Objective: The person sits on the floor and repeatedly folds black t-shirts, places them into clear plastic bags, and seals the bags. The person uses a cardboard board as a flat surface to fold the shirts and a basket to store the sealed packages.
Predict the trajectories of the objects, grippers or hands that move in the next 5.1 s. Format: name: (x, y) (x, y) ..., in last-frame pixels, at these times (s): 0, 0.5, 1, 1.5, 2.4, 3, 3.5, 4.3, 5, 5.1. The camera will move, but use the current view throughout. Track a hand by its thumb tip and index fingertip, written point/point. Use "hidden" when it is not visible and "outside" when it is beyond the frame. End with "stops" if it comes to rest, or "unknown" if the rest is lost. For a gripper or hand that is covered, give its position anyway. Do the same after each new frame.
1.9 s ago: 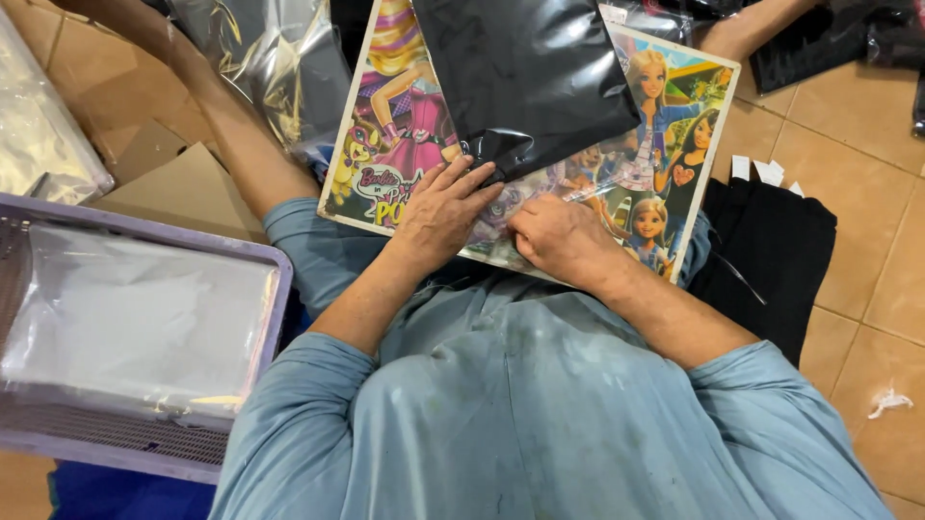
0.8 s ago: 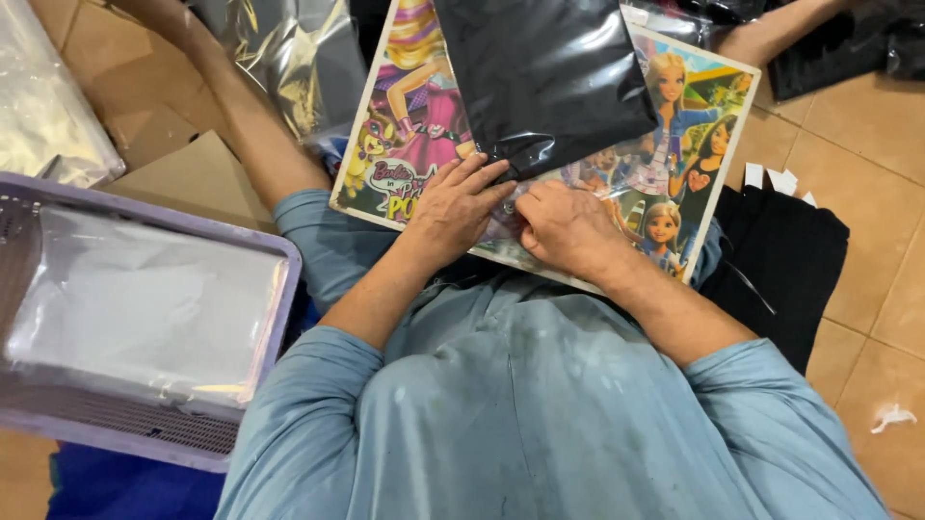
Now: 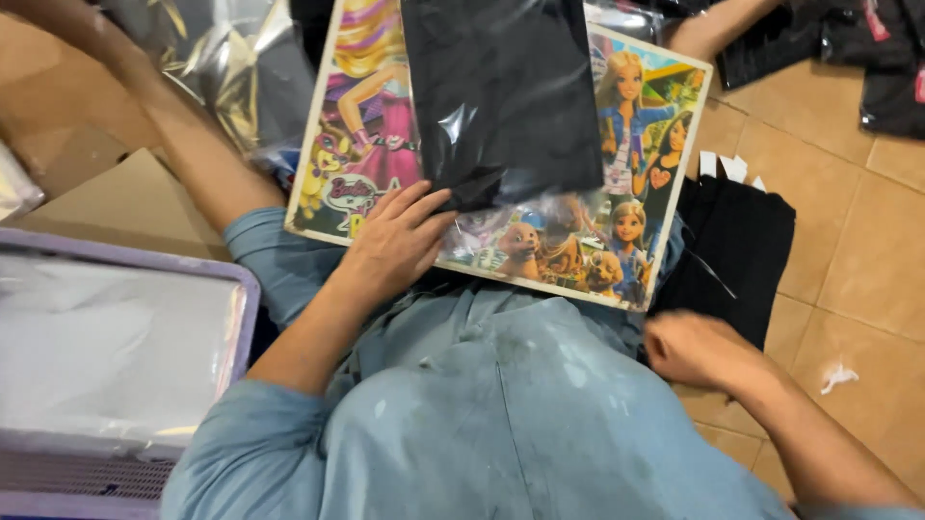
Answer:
black shirt packed in clear plastic: (502, 90) (492, 121) (475, 114) (464, 115) (662, 8) outside stops
clear plastic bag: hidden hidden hidden (632, 2) (632, 2) outside outside (592, 135) (532, 151) (527, 147)
left hand: (442, 241)/(455, 216) (421, 272)/(441, 254) (414, 229)/(413, 226) (402, 202)/(407, 184) (399, 188)/(405, 164) (396, 187)/(408, 162) (395, 185)/(406, 161) (412, 187)/(429, 153) (475, 211)/(487, 182) (489, 215)/(495, 187)
right hand: (650, 352)/(653, 353) (597, 264)/(568, 242) (576, 222)/(574, 222) (572, 192)/(575, 177) unknown

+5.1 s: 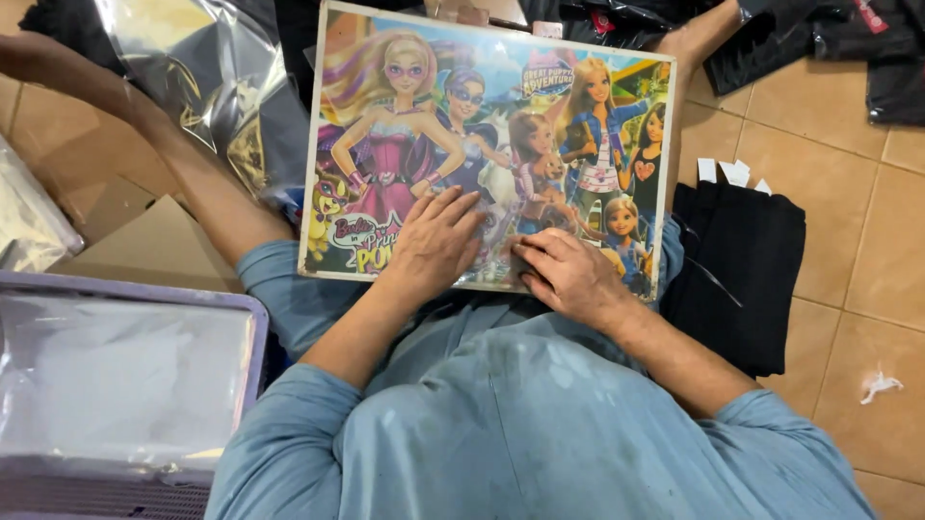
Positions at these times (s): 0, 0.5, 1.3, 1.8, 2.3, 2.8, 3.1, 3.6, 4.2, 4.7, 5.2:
clear plastic bag: (509, 173) (498, 164) (523, 99) (502, 173) (536, 183) (541, 163) (551, 162) (536, 156) (532, 158) (523, 185) (371, 109)
folded black t-shirt: (737, 274) (737, 274) (737, 274) (737, 274) (737, 274) (737, 274) (737, 274) (720, 289) (804, 296) (892, 194) (502, 208)
left hand: (478, 239)/(481, 213) (484, 216)/(477, 213) (532, 312)/(550, 302) (476, 232)/(471, 212) (491, 243)/(481, 237) (494, 249)/(486, 242) (495, 249)/(486, 241) (494, 252)/(486, 245) (493, 254)/(489, 241) (494, 265)/(497, 231) (452, 243)/(434, 199)
right hand: (518, 275)/(515, 246) (520, 267)/(515, 249) (524, 187)/(520, 176) (513, 286)/(510, 254) (536, 286)/(534, 265) (688, 313)/(695, 305) (655, 408)/(660, 405) (776, 318)/(782, 327) (870, 324)/(870, 311) outside (570, 209)/(567, 187)

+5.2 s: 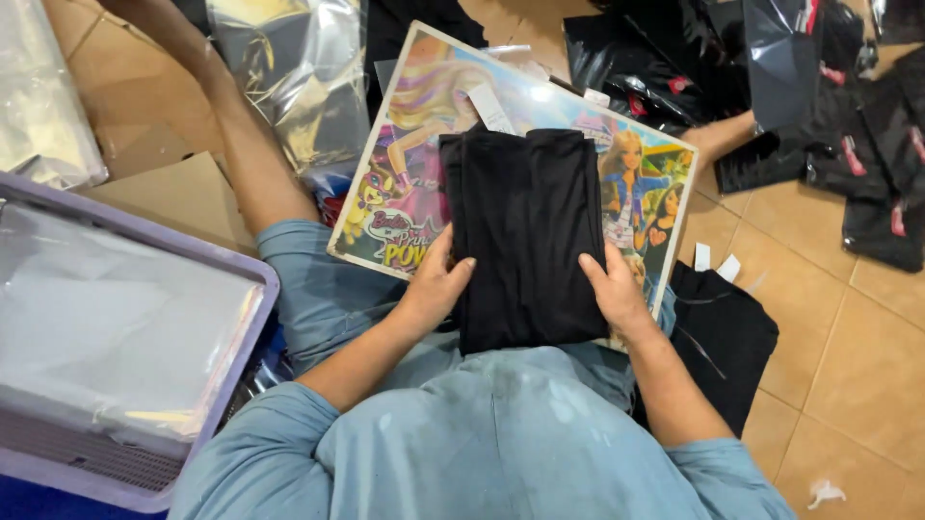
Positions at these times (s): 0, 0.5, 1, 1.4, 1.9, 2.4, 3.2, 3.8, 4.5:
clear plastic bag: (499, 98) (499, 98) (452, 165) (441, 164) (467, 154) (466, 140) (475, 127) (510, 133) (502, 122)
folded black t-shirt: (525, 238) (547, 232) (606, 237) (571, 247) (592, 250) (661, 308) (592, 286) (563, 259) (534, 228)
left hand: (476, 257)/(469, 214) (547, 265)/(545, 214) (507, 211)/(507, 149) (497, 186)/(519, 159) (505, 204)/(519, 188) (518, 243)/(508, 234) (538, 214)/(530, 206) (478, 225)/(477, 228) (462, 242)/(463, 247)
right hand: (586, 253)/(586, 233) (561, 242)/(566, 215) (652, 254)/(649, 216) (619, 261)/(617, 218) (630, 261)/(625, 226) (700, 320)/(687, 281) (607, 283)/(600, 260) (591, 264)/(587, 247) (579, 233)/(581, 210)

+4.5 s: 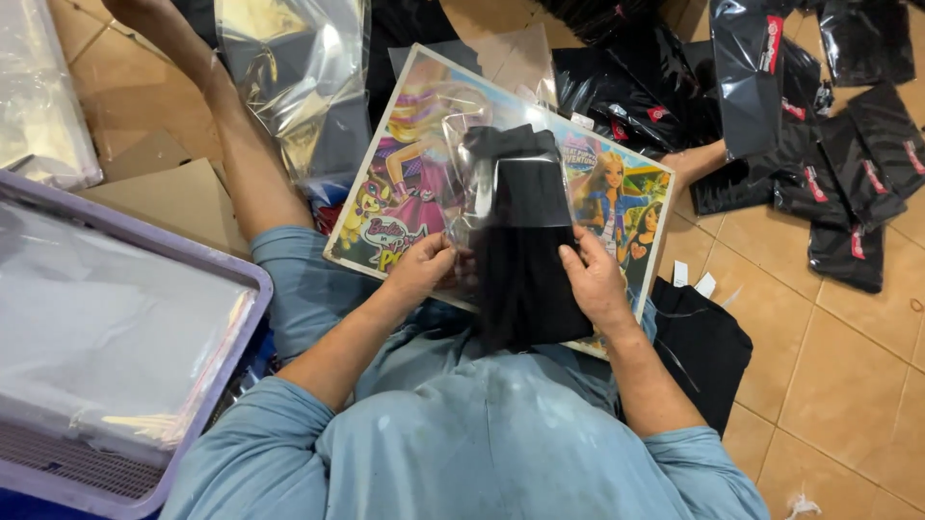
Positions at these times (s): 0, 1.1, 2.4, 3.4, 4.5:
clear plastic bag: (499, 137) (520, 143) (541, 139) (525, 150) (527, 153)
folded black t-shirt: (526, 238) (515, 241) (542, 144) (524, 146) (527, 147)
left hand: (456, 252)/(456, 257) (456, 255)/(461, 222) (472, 206)/(474, 210) (469, 253)/(489, 244) (471, 258)/(489, 246)
right hand: (567, 247)/(569, 225) (579, 248)/(580, 236) (608, 230)/(601, 225) (534, 261)/(528, 253) (559, 336)/(567, 332)

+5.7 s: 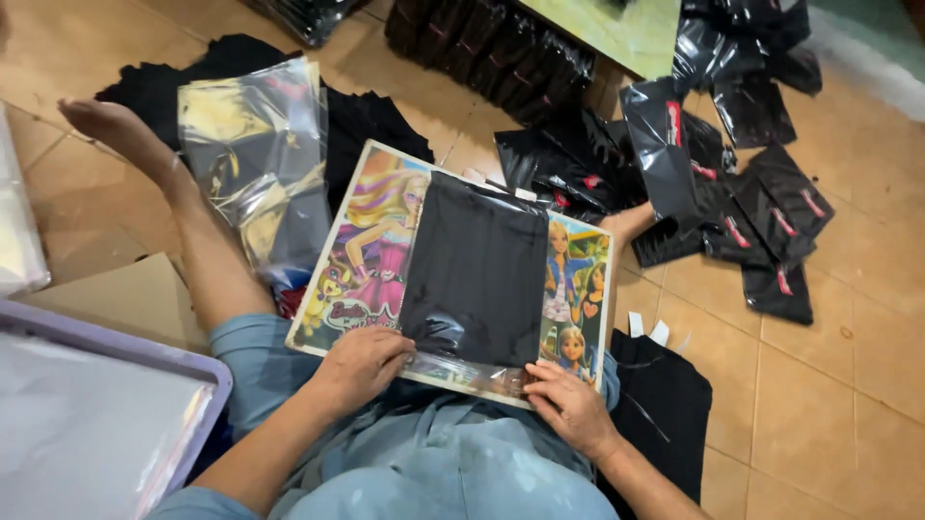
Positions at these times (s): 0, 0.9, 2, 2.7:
clear plastic bag: (477, 277) (473, 271) (477, 268) (529, 257)
folded black t-shirt: (477, 272) (473, 265) (477, 265) (529, 257)
left hand: (406, 356)/(412, 352) (404, 319)/(413, 301) (424, 373)/(423, 320) (420, 380)/(420, 327)
right hand: (531, 394)/(525, 383) (535, 341)/(538, 340) (545, 335)/(549, 315) (569, 311)/(552, 289)

